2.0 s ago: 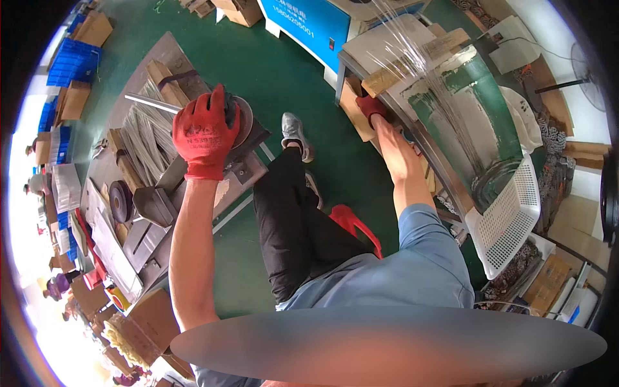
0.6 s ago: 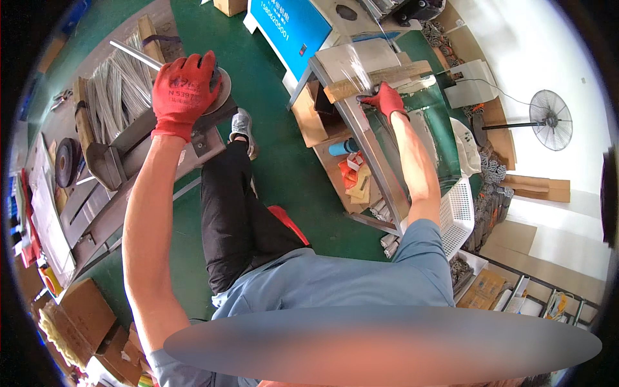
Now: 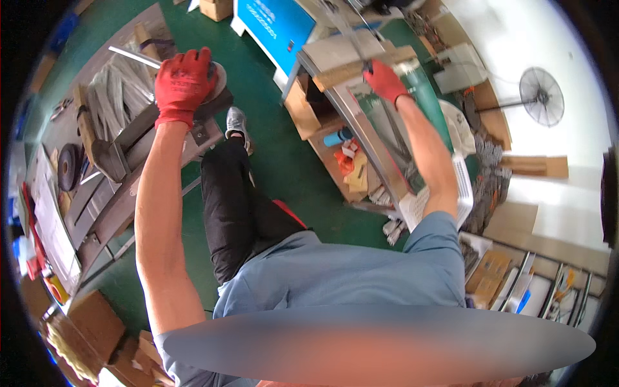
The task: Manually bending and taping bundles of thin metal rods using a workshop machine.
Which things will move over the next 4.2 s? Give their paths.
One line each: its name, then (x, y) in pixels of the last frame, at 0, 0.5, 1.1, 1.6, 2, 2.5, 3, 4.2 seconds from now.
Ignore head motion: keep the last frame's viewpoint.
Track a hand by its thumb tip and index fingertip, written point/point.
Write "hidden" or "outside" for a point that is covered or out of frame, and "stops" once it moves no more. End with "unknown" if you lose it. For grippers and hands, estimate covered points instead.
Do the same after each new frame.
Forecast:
bundle of thin metal rods: (369, 73) (461, 96) (463, 106) (462, 108) (463, 110) (461, 109) (463, 109) (458, 35)
left hand: (211, 69)/(205, 55) (209, 67)/(202, 49) (208, 67)/(200, 50) (207, 68)/(201, 50) (209, 67)/(202, 50) (207, 67)/(200, 49) (210, 67)/(204, 55) (368, 123)/(337, 67)
right hand: (364, 70)/(369, 68) (489, 77)/(488, 80) (471, 91)/(476, 93) (477, 89)/(474, 90) (482, 90)/(479, 88) (473, 90)/(470, 91) (477, 94)/(469, 94) outside

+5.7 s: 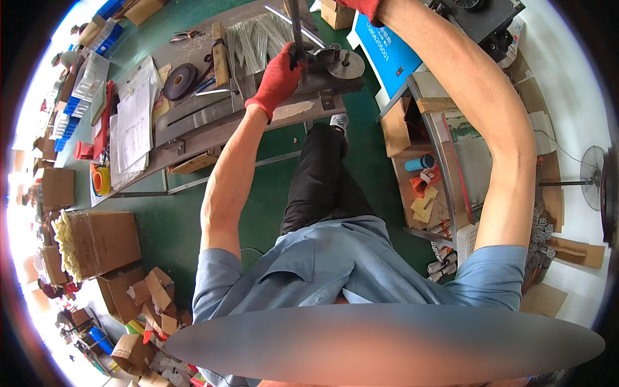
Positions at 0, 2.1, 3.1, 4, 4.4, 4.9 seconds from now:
bundle of thin metal rods: (296, 24) (300, 14) (296, 10) (288, 76) (308, 69) (317, 66)
left hand: (300, 61)/(302, 50) (304, 69)/(304, 57) (293, 37)/(295, 28) (252, 101)/(254, 97) (285, 80)/(283, 76) (291, 77)/(292, 70)

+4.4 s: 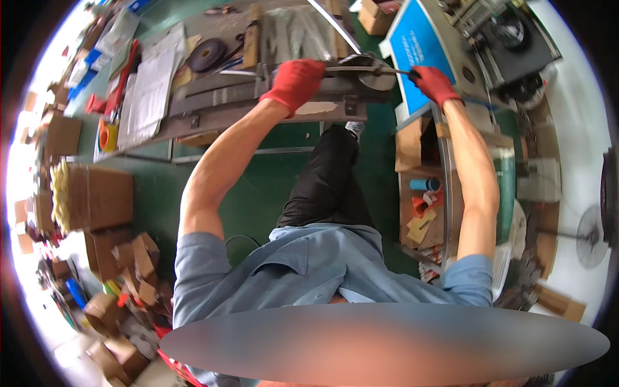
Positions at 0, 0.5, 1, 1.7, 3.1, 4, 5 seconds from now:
bundle of thin metal rods: (339, 70) (348, 69) (340, 70) (344, 69) (347, 67) (349, 68) (383, 71)
steel lever handle of the bender: (334, 24) (334, 24) (334, 24) (334, 24) (334, 24) (334, 24) (423, 78)
left hand: (314, 76)/(312, 72) (320, 74)/(323, 67) (317, 79)/(321, 67) (337, 74)/(335, 65) stops
right hand: (412, 76)/(412, 74) (420, 73)/(424, 77) (400, 75)/(397, 67) (401, 74)/(397, 68) (398, 73)/(395, 64) (396, 74)/(395, 60) (442, 117)/(442, 71)

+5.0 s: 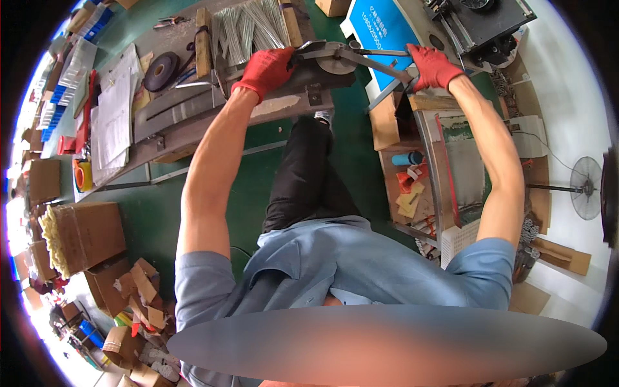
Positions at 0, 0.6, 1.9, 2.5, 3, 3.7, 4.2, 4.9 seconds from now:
bundle of thin metal rods: (343, 53) (324, 79) (281, 78) (227, 23) hidden hidden hidden hidden
steel lever handle of the bender: (387, 53) (320, 135) (287, 82) (385, 77) (412, 78) (402, 93) (401, 75) (393, 59)
left hand: (297, 64)/(290, 55) (299, 62)/(293, 52) (280, 74)/(285, 63) (209, 12)/(233, 4) (238, 30)/(258, 23) (236, 9)/outside (187, 100)/(171, 82) (154, 97)/(140, 89)
right hand: (414, 90)/(407, 42) (337, 125)/(323, 128) (267, 93)/(264, 103) (404, 107)/(407, 91) (393, 103)/(397, 87) (382, 82)/(383, 78) (400, 81)/(404, 72) (415, 63)/(409, 53)

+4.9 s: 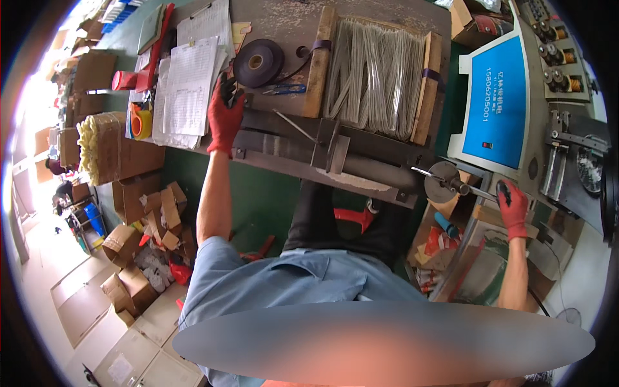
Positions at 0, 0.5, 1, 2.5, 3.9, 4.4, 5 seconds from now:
steel lever handle of the bender: (486, 195) (528, 169) (528, 169) (528, 169) (528, 169) (528, 169) hidden
blue-handled scissors: (285, 90) hidden hidden hidden (290, 92) (267, 94) (251, 82)
left hand: (244, 95)/(228, 76) (305, 82)/(297, 46) (285, 65)/(292, 52) (250, 65)/(258, 56) (244, 71)/(256, 63) (237, 65)/(248, 59) (237, 65)/(248, 56)
right hand: (501, 194)/(504, 181) (387, 123)/(395, 106) (415, 134)/(428, 126) (428, 93)/(437, 88) (289, 106)/(294, 103) (269, 89)/(258, 102) (255, 75)/(242, 86)

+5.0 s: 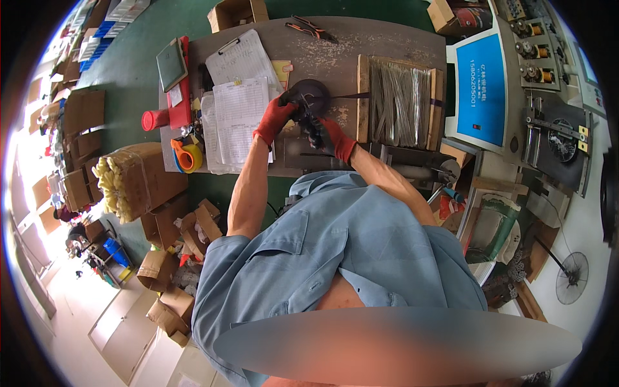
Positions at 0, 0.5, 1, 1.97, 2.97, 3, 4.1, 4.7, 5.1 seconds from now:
blue-handled scissors: (309, 118) (309, 118) (308, 118) (306, 120) (335, 114) (335, 114) hidden hidden hidden
strip of purple tape: hidden hidden hidden hidden (350, 95) (350, 95) (426, 105) (429, 100) (405, 80)
left hand: (296, 105)/(300, 95) (298, 107)/(301, 94) (298, 104)/(301, 92) (296, 102)/(297, 88) (285, 93)/(281, 82) (285, 94)/(280, 82) (343, 88)/(344, 98) (359, 82)/(361, 77) (390, 79)/(396, 79)
right hand: (315, 114)/(306, 123) (313, 116)/(309, 127) (314, 113)/(308, 124) (310, 116)/(308, 125) (330, 125)/(344, 122) (329, 125)/(343, 122) (439, 110)/(440, 111) (447, 99)/(446, 95) (428, 83)/(425, 74)

